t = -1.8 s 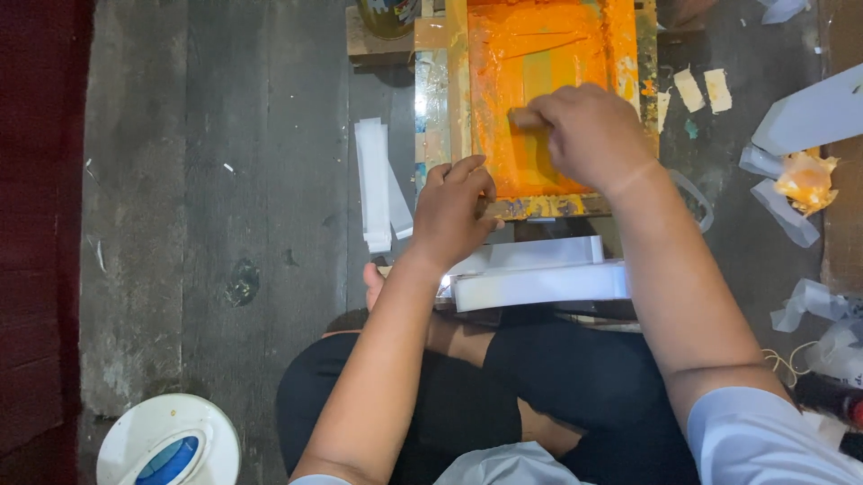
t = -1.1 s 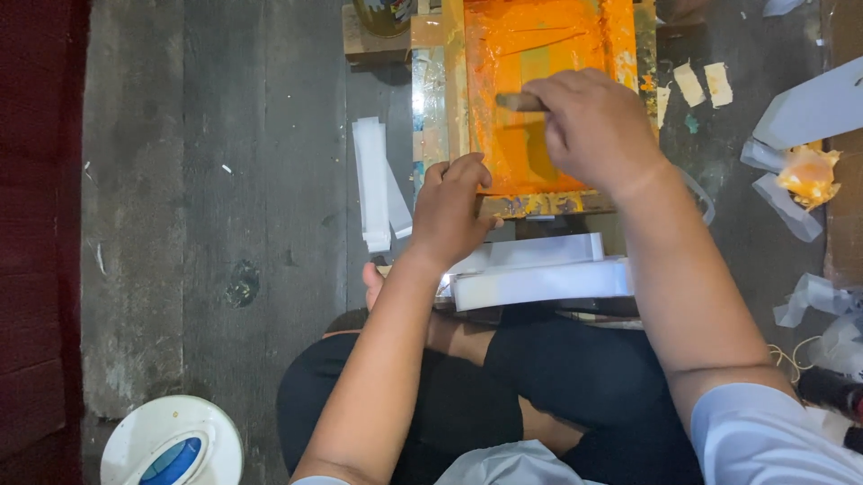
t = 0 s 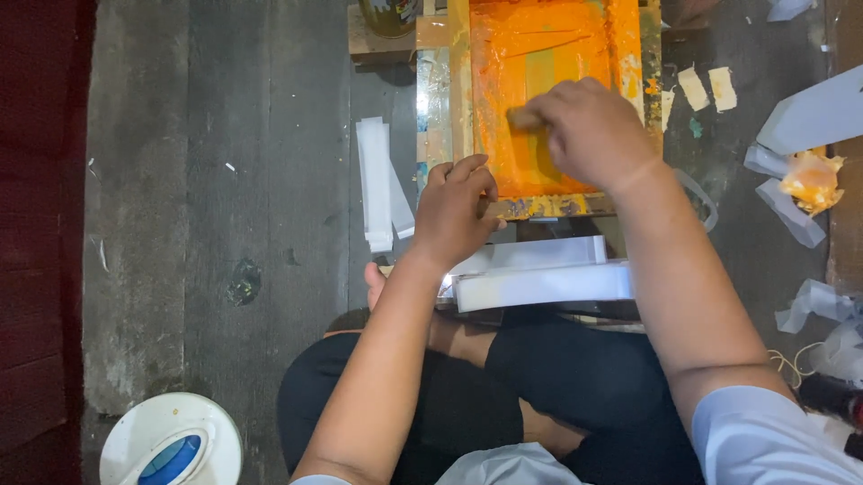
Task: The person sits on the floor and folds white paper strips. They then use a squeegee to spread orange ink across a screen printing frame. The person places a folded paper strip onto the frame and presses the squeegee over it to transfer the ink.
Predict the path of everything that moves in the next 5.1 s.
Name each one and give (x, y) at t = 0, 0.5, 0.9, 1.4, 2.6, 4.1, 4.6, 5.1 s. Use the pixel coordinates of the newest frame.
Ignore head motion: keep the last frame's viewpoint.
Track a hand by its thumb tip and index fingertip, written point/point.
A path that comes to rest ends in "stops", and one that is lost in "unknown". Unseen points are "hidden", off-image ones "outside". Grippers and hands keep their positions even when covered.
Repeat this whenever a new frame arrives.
wooden squeegee: (531, 119) (534, 149) (533, 118) (535, 144) (535, 119) (538, 107) (586, 177) (666, 178)
left hand: (494, 222)/(494, 201) (493, 225)/(490, 191) (495, 221)/(491, 207) (499, 223)/(495, 192) (496, 222)/(495, 199) (499, 223)/(492, 199) (497, 224)/(495, 194) (505, 232)/(509, 174)
right hand: (554, 134)/(536, 113) (554, 160)/(529, 149) (554, 132)/(532, 112) (556, 142)/(524, 145) (557, 133)/(535, 113) (550, 120)/(528, 101) (621, 194)/(581, 173) (682, 191)/(661, 159)

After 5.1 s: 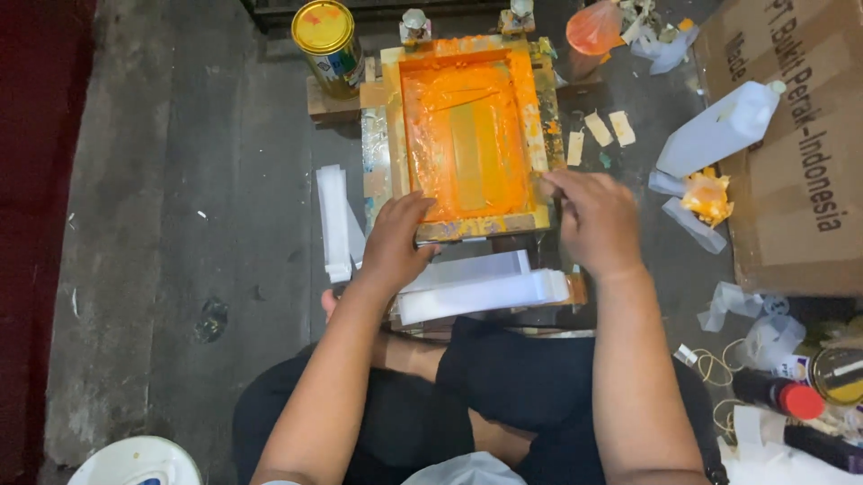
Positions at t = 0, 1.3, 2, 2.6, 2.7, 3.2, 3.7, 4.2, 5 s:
wooden squeegee: (554, 197) (571, 171) (602, 175) (604, 171) (604, 171) (598, 174) (580, 186) (546, 189) (545, 189)
orange-inked screen printing frame: (469, 137) (469, 125) (472, 110) (477, 107) (477, 107) (475, 113) (469, 123) (467, 137) (464, 137)
translucent white paper strip: hidden (477, 217) (477, 217) (477, 217) (484, 209) (490, 220) (505, 234) (490, 231) (506, 193)
left hand: (436, 252)/(434, 202) (439, 227)/(395, 176) (367, 204)/(378, 205) (490, 273)/(481, 252) (490, 272)/(482, 253) (486, 267)/(498, 267) (463, 262)/(481, 260) (413, 230)/(415, 223) (415, 227)/(408, 223)
right hand: (570, 207)/(546, 181) (529, 209)/(559, 151) (540, 183)/(611, 139) (544, 178)/(609, 139) (542, 178)/(607, 138) (538, 188)/(594, 138) (533, 217)/(565, 155) (528, 240)/(526, 179) (514, 239)/(511, 200)

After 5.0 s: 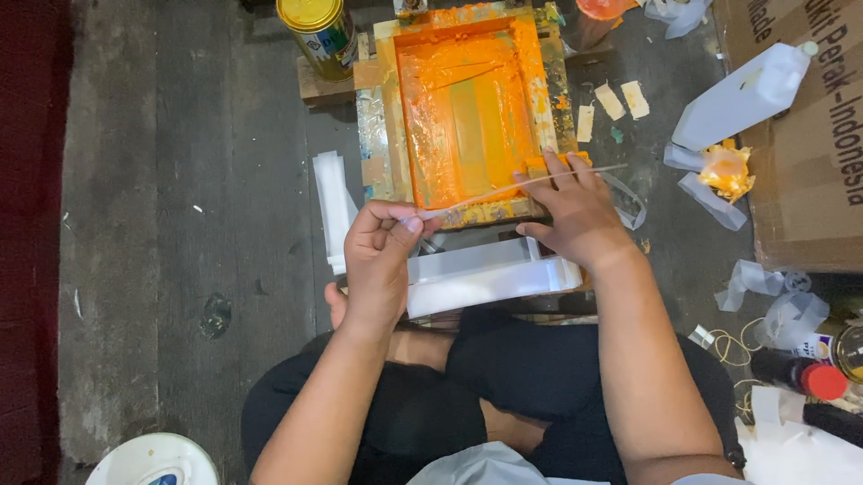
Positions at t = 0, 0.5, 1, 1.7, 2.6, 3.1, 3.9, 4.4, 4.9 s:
translucent white paper strip: (519, 186) (510, 161) (513, 182) (496, 194) (542, 238) (538, 250) (521, 240) (525, 239) (533, 238)
left hand: (418, 220)/(410, 215) (437, 233)/(425, 233) (468, 259)/(463, 245) (480, 246)/(500, 255) (534, 318)/(546, 341) (524, 336)/(536, 352) (495, 253)/(523, 289) (507, 267)/(512, 272) (489, 245)/(543, 275)
right hand: (523, 226)/(519, 183) (540, 191)/(506, 185) (486, 214)/(478, 170) (471, 224)/(453, 185) (549, 168)/(526, 147) (551, 165)/(524, 150) (559, 161)/(535, 139) (578, 152)/(533, 136) (586, 150)/(542, 131)

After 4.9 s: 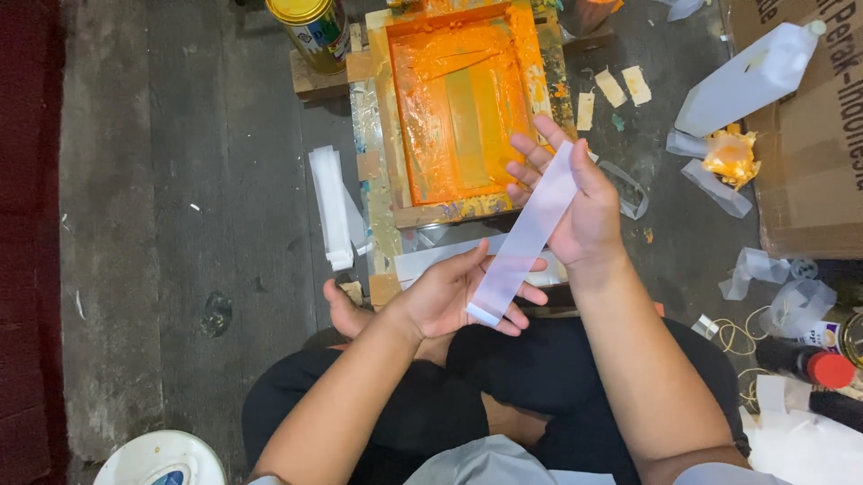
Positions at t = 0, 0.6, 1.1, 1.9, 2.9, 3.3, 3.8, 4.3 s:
translucent white paper strip: (527, 233) (507, 206) (506, 201) (502, 197) (516, 207) (517, 207) (523, 205) (533, 201)
left hand: (486, 239)/(542, 269) (470, 230)/(508, 252) (469, 224)/(487, 246) (465, 224)/(491, 243) (472, 232)/(494, 254) stops
right hand: (584, 139)/(539, 120) (489, 212)/(476, 170) (459, 277)/(447, 221) (481, 206)/(481, 207) (555, 146)/(549, 153) (562, 146)/(558, 151) (572, 143)/(566, 148) (594, 139)/(586, 140)

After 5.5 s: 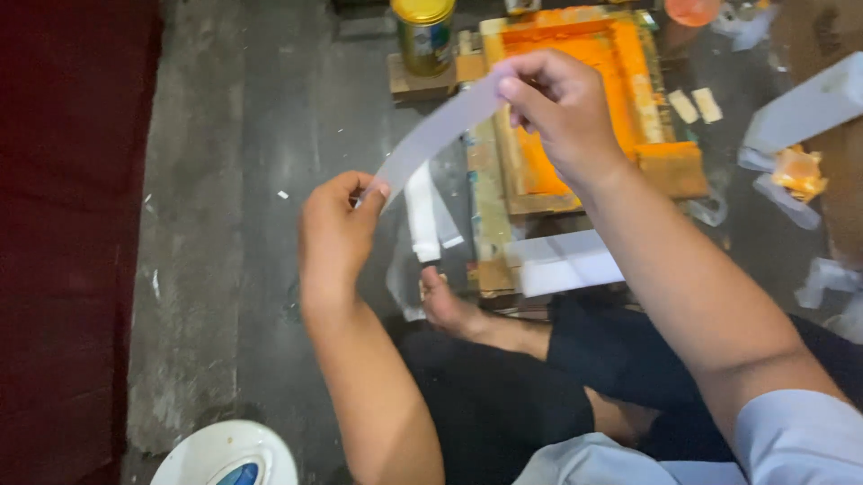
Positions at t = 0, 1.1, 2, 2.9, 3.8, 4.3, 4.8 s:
translucent white paper strip: (434, 129) (412, 181) (431, 197) stops
translucent white paper strip: hidden hidden hidden (642, 258) (623, 263) (623, 263) (652, 238)
left hand: (381, 188)/(384, 201) (421, 222)/(426, 223) (451, 171)/(413, 147) (622, 292)/(608, 246) (602, 286)/(594, 255) (597, 285)/(586, 260) (600, 264)/(591, 253)
right hand: (502, 82)/(497, 80) (413, 190)/(406, 151) (571, 191)/(566, 130) (694, 270)/(675, 237) (683, 271)/(656, 248) (683, 268)/(660, 247) (730, 225)/(728, 227)

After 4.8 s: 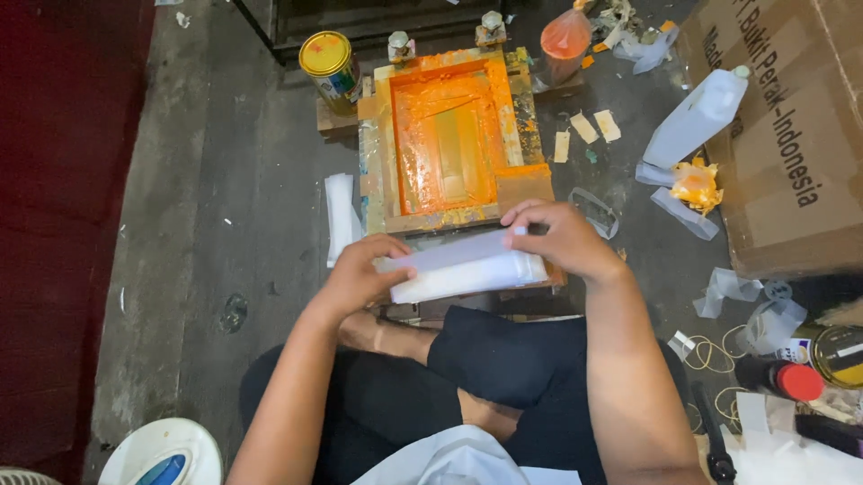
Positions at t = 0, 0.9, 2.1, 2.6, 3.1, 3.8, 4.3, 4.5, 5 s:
translucent white paper strip: (452, 252) (419, 218) (452, 218) (474, 209) (492, 225) (473, 230) (473, 227) (475, 221) (486, 223)
left hand: (412, 276)/(403, 266) (368, 213)/(373, 220) (444, 255)/(447, 243) (445, 269)/(444, 242) (443, 280)/(450, 261) (413, 271)/(434, 270) (418, 266)/(433, 268) (426, 261)/(436, 264) (432, 259)/(452, 265)
right hand: (508, 240)/(511, 241) (470, 231)/(472, 219) (448, 260)/(447, 257) (462, 236)/(465, 234) (511, 200)/(514, 201) (522, 193)/(525, 190) (525, 194)/(528, 190) (525, 194)/(529, 188) (535, 193)/(534, 187)

